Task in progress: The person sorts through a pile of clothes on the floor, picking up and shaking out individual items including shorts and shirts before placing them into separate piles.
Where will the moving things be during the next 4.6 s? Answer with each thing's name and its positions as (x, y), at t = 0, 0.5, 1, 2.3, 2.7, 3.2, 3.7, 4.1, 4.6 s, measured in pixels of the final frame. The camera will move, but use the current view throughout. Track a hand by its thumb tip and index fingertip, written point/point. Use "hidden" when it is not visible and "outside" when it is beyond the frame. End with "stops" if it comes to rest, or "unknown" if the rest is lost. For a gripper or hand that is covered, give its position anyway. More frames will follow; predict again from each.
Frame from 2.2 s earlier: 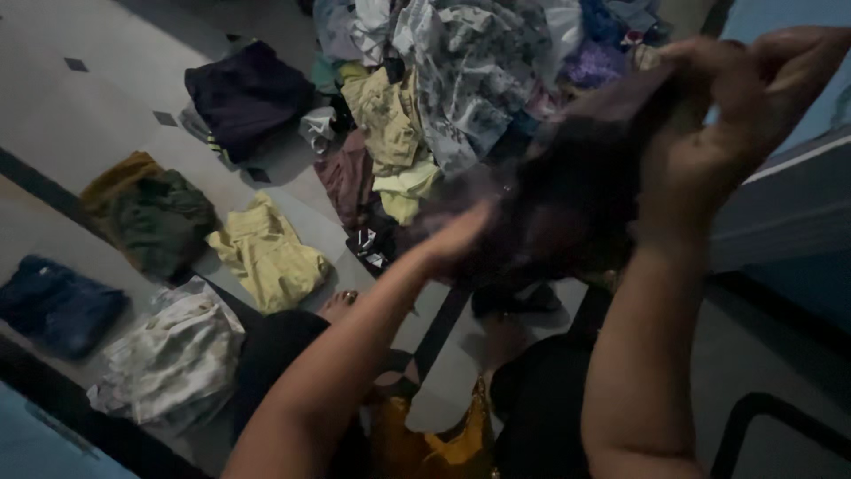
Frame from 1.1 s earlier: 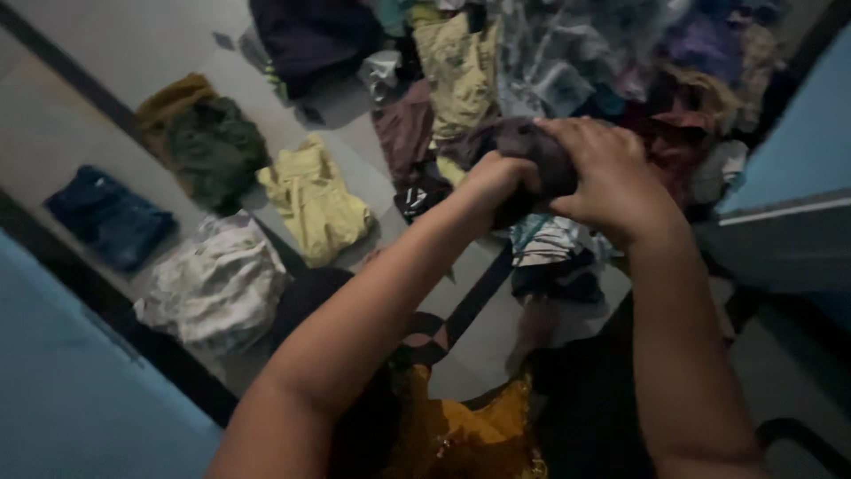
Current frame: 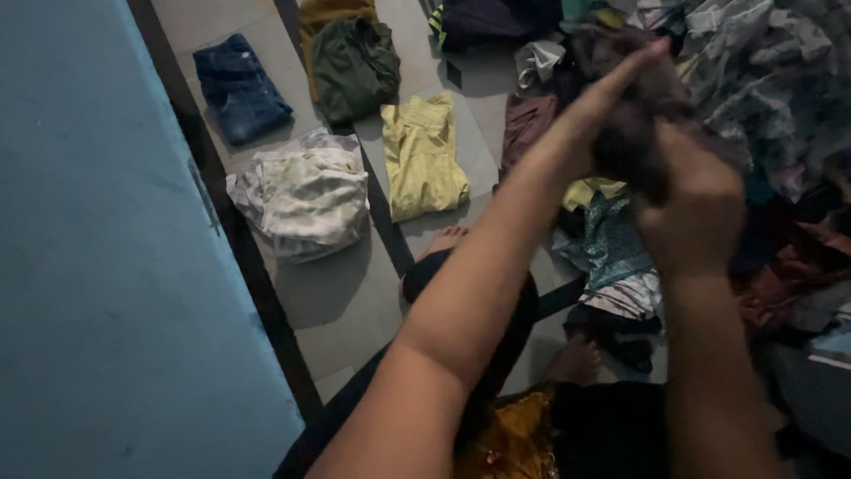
dark purple plaid shorts: (641, 113) (508, 153) (434, 149) (420, 145) stops
pale blue-white patterned garment: hidden hidden hidden (689, 282) (688, 295) (655, 294) (779, 262) (692, 232) (677, 294)
left hand: (642, 68)/(651, 96) (479, 135)/(485, 124) (403, 187)/(382, 179) (631, 290)/(630, 289) (640, 292)/(649, 278) (657, 282)/(661, 271) outside/(822, 216) (793, 27)/(788, 44) (850, 155)/outside
right hand: (637, 178)/(664, 132) (580, 193)/(578, 162) (586, 214)/(586, 183) (772, 289)/(790, 258) (794, 331)/(803, 305) (779, 319)/(792, 293) (795, 251)/(799, 244) (757, 266)/(770, 246) (729, 221)/(758, 186)

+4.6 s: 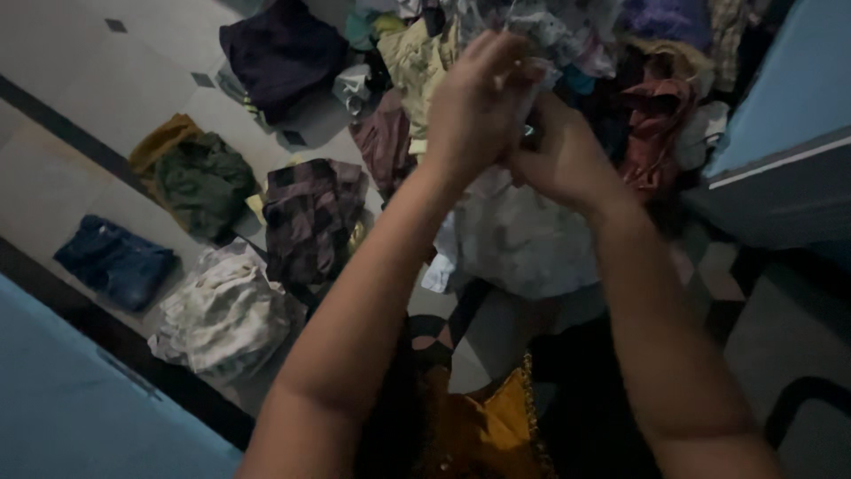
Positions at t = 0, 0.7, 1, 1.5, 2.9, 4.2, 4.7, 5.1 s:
pale blue-white patterned garment: (512, 226) (561, 132) (600, 138) (610, 154) (523, 162) (541, 180) (546, 167) (540, 152)
left hand: (522, 65)/(519, 40) (451, 169)/(449, 146) (454, 159)/(450, 121) (497, 165)/(512, 150) (434, 66)/(433, 91) (578, 92)/(588, 90) (489, 184)/(484, 174) (452, 120)/(438, 108)
right hand: (505, 151)/(511, 113) outside outside outside/(841, 50) (647, 104)/(668, 94) (577, 85)/(602, 73) (593, 77)/(622, 75) (618, 63)/(644, 62)

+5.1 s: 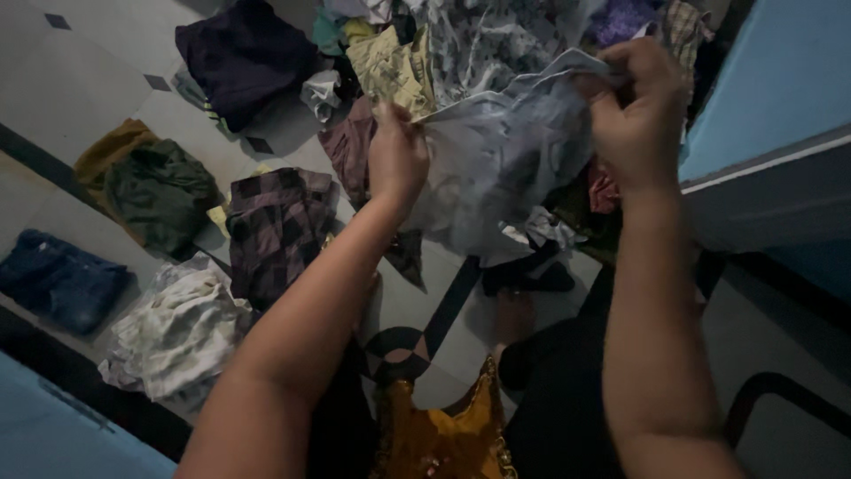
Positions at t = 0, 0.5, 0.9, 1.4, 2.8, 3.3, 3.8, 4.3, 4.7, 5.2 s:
pale blue-white patterned garment: (505, 160) (518, 156) (545, 152) (580, 143) (333, 193) (510, 358) (581, 411) (586, 404) (459, 395) (433, 328)
left hand: (418, 127)/(403, 115) (454, 186)/(477, 162) (507, 221)/(493, 197) (462, 215)/(449, 205) (218, 202)/(201, 196) (254, 351)/(261, 334) (371, 245)/(367, 228) outside/(557, 359) (517, 395)/(503, 352) (461, 342)/(472, 330)
right hand: (578, 74)/(602, 74) (573, 71)/(591, 79) (624, 67)/(629, 69) (697, 53)/(711, 60) (432, 125)/(431, 123) (741, 336)/(747, 316) (763, 361)/(778, 350) (838, 420)/outside (504, 327)/(515, 276) (570, 318)/(574, 311)

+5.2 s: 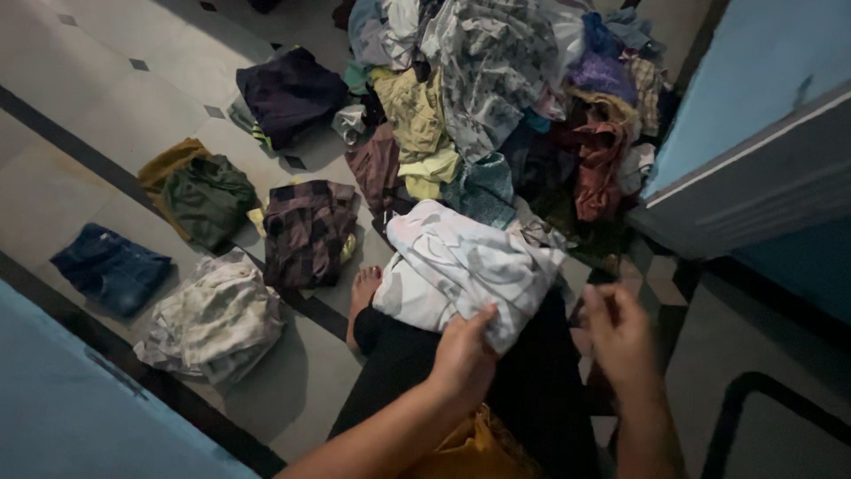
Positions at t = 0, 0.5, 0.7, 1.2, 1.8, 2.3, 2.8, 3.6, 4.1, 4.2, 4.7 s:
pale blue-white patterned garment: (468, 273) (440, 267) (394, 245) (300, 290) (246, 238) (292, 244) (305, 243) stops
pale pink printed shorts: (535, 226) (535, 226) (535, 226) (535, 226) (535, 226) (535, 226) (535, 226) (519, 245) (524, 224) (521, 220) (514, 207)
left hand: (487, 308)/(497, 300) (464, 310)/(462, 300) (424, 307)/(392, 293) (326, 303)/(334, 297) (321, 249)/(286, 238) (368, 269)/(348, 256) (497, 219)/(492, 203) (535, 257)/(525, 259) (526, 184)/(517, 184) (533, 166)/(520, 165) (510, 161)/(500, 137)
right hand: (583, 287)/(587, 285) (481, 270)/(481, 244) (442, 246)/(441, 207) (354, 346)/(329, 311) (334, 338)/(326, 328) (407, 270)/(396, 249) (551, 193)/(552, 183) (550, 189)/(550, 179) (540, 183)/(538, 163) (537, 178)/(533, 150) (527, 155)/(533, 142)

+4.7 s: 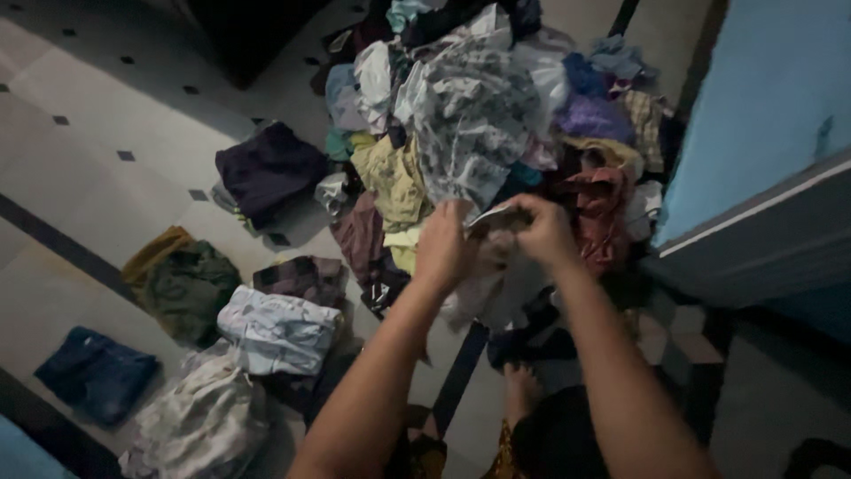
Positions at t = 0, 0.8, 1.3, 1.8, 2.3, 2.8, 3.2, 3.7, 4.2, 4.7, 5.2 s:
pale pink printed shorts: (492, 273) (483, 250) (536, 279) (553, 266) (525, 266) (517, 236) (496, 239) (497, 233) (499, 252) (498, 241) (515, 235)
left hand: (480, 229)/(468, 207) (385, 202)/(374, 200) (497, 265)/(491, 224) (471, 215)/(453, 207) (454, 202)/(429, 190) (491, 198)/(506, 195) (476, 193)/(492, 187) (476, 198)/(492, 188) (481, 214)/(495, 190) (446, 216)/(447, 213) (484, 244)/(468, 230)
right hand: (496, 221)/(501, 209) (589, 192)/(588, 195) (544, 203)/(540, 198) (654, 202)/(652, 202) (614, 217)/(616, 225) (541, 205)/(546, 218) (508, 206)/(503, 210) (492, 201)/(493, 202) (513, 210)/(500, 175) (518, 196)/(522, 188) (525, 194)/(527, 189)

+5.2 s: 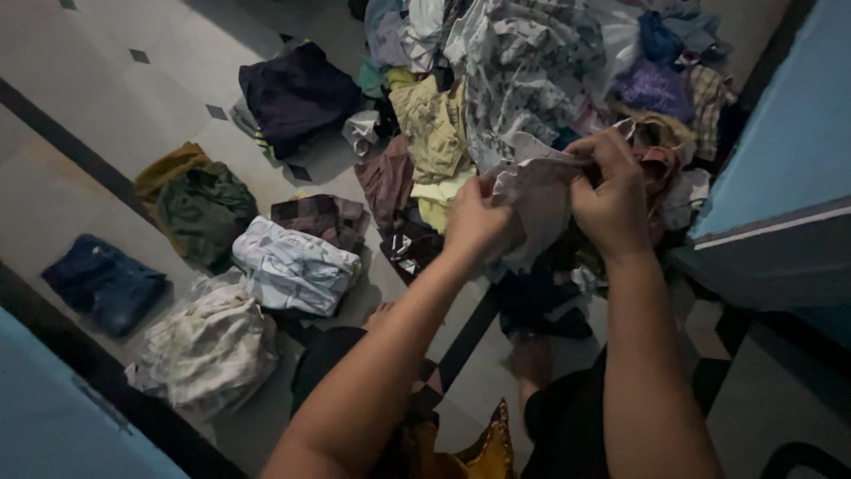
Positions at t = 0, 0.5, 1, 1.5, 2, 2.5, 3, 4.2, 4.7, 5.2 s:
pale pink printed shorts: (539, 202) (542, 199) (573, 197) (584, 196) (585, 197) (571, 201) (567, 198) (457, 214) (363, 185) (299, 244)
left hand: (507, 208)/(490, 190) (510, 239)/(501, 226) (475, 288)/(476, 277) (516, 234)/(514, 216) (518, 235)/(502, 194) (475, 208)/(469, 205) (540, 198)/(542, 182) (452, 235)/(445, 185) (262, 172)/(265, 169) (230, 211)/(232, 206)
right hand: (567, 161)/(571, 155) (593, 162)/(592, 149) (666, 137)/(671, 141) (657, 130)/(675, 146) (665, 139)/(677, 148) (670, 137)/(680, 150) (621, 156)/(652, 165) (466, 253)/(464, 200) (388, 190)/(386, 164) (297, 259)/(275, 254)

